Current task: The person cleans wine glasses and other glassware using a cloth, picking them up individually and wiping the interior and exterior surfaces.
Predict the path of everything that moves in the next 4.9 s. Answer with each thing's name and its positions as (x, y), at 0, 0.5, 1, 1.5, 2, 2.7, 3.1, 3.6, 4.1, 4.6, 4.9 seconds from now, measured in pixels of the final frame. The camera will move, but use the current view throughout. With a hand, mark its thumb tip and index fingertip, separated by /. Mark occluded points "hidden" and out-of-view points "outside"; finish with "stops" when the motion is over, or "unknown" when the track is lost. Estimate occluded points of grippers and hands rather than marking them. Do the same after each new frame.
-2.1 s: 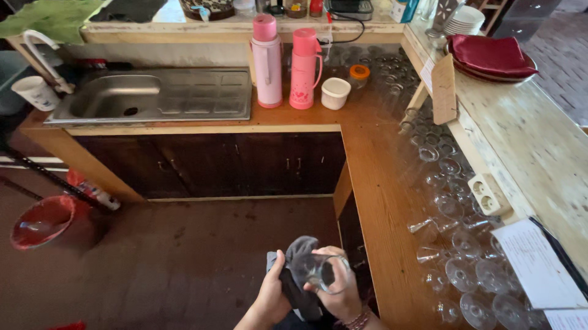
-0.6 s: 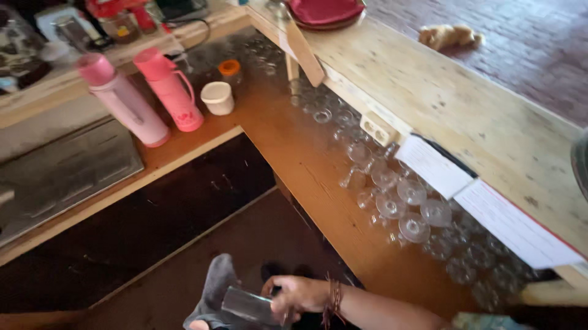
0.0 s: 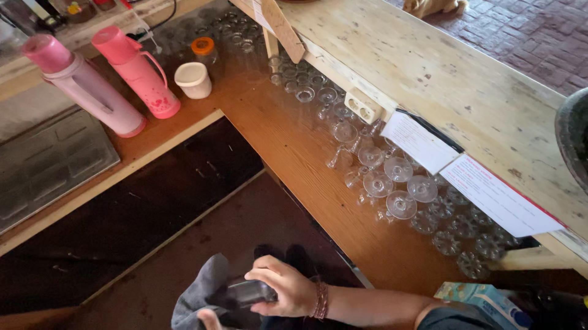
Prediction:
grey cloth: (204, 293) (230, 291) (241, 288) (230, 299) (218, 293) (219, 280) (220, 279) (218, 288) (218, 287) (221, 272) (212, 271)
tall clear tumbler: (246, 293) (250, 293) (266, 270) (265, 207) (288, 190) (293, 154) stops
stemmed cocktail glass: (340, 135) (340, 135) (340, 135) (340, 135) (340, 135) (340, 135) (340, 135) (332, 142) (325, 155) (263, 226) (274, 241)
small narrow stemmed glass: (338, 158) (338, 158) (338, 158) (338, 158) (338, 158) (338, 158) (334, 155) (354, 144) stops
left hand: (220, 287)/(226, 279) (241, 295)/(233, 285) (246, 317)/(238, 310) (188, 325)/(216, 294) (176, 317)/(203, 286) (182, 303)/(206, 277) (183, 300)/(209, 274) (180, 308)/(207, 278) (181, 308)/(207, 277) (223, 293)/(215, 278) (220, 283)/(213, 257)
right hand: (254, 311)/(246, 277) (247, 315)/(243, 267) (259, 261)/(257, 222) (288, 211)/(281, 211) (281, 209)/(282, 190) (288, 169)/(298, 154) (323, 152)/(338, 149) (329, 136)/(329, 135) (323, 154)/(322, 155) (264, 229)/(263, 226) (239, 260)/(237, 260)

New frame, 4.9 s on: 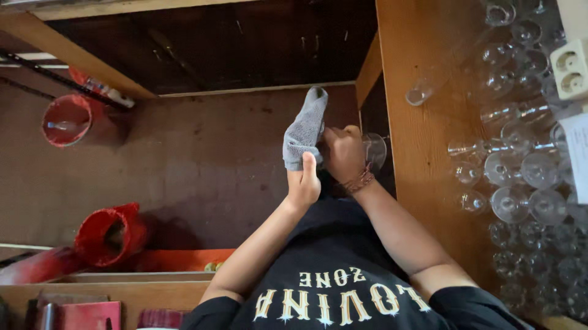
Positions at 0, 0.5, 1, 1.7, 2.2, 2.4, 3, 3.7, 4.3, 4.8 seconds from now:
grey cloth: (305, 133) (298, 160) (296, 159) (273, 143) (287, 131) (294, 129) (307, 127) (309, 130) (301, 132) (311, 134)
stemmed cocktail glass: (360, 148) (362, 157) (342, 151) (347, 137) (347, 133) (344, 134) (337, 136) (336, 139) (331, 141) (329, 145)
left hand: (307, 147)/(311, 122) (303, 137)/(308, 140) (257, 132)/(287, 135) (233, 133)/(255, 120) (275, 137)/(290, 125) (284, 139)/(297, 122) (303, 144)/(317, 122) (295, 145)/(323, 130) (290, 143)/(316, 131) (288, 138)/(313, 128)
right hand: (321, 143)/(319, 143) (322, 164)/(320, 160) (316, 162)/(314, 162) (343, 137)/(343, 141) (342, 139)/(342, 141) (341, 140)/(339, 138) (336, 144)/(335, 140) (332, 150)/(328, 150) (330, 153)/(325, 149) (328, 153)/(323, 151)

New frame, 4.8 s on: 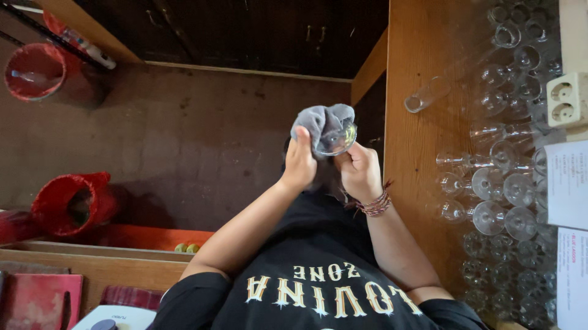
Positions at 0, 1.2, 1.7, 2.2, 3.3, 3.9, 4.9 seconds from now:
grey cloth: (321, 126) (319, 144) (321, 144) (317, 151) (311, 158) stops
stemmed cocktail glass: (337, 140) (349, 155) (344, 156) (340, 156) (341, 159) stops
left hand: (299, 128)/(323, 121) (306, 159)/(312, 159) (324, 165)/(323, 148) (315, 166)/(319, 144) (312, 157)/(315, 148) (314, 161)/(319, 147) (316, 154)/(319, 144)
right hand: (336, 148)/(331, 146) (344, 159)/(342, 159) (342, 165)/(337, 158) (340, 166)/(335, 158) (331, 165)/(327, 162) (339, 161)/(339, 162) (337, 162)/(331, 158)

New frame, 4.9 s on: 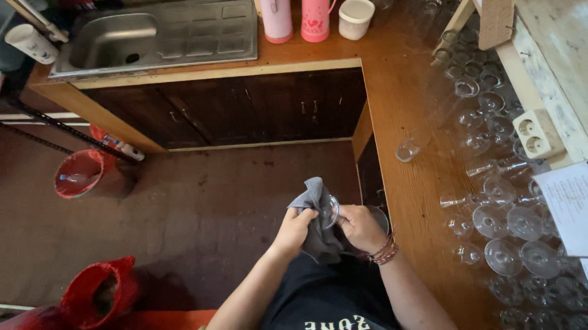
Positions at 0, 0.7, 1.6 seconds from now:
left hand: (315, 211)/(317, 201) (313, 205)/(318, 197) (295, 206)/(312, 200)
right hand: (333, 217)/(328, 214) (335, 213)/(329, 210) (341, 210)/(344, 206)

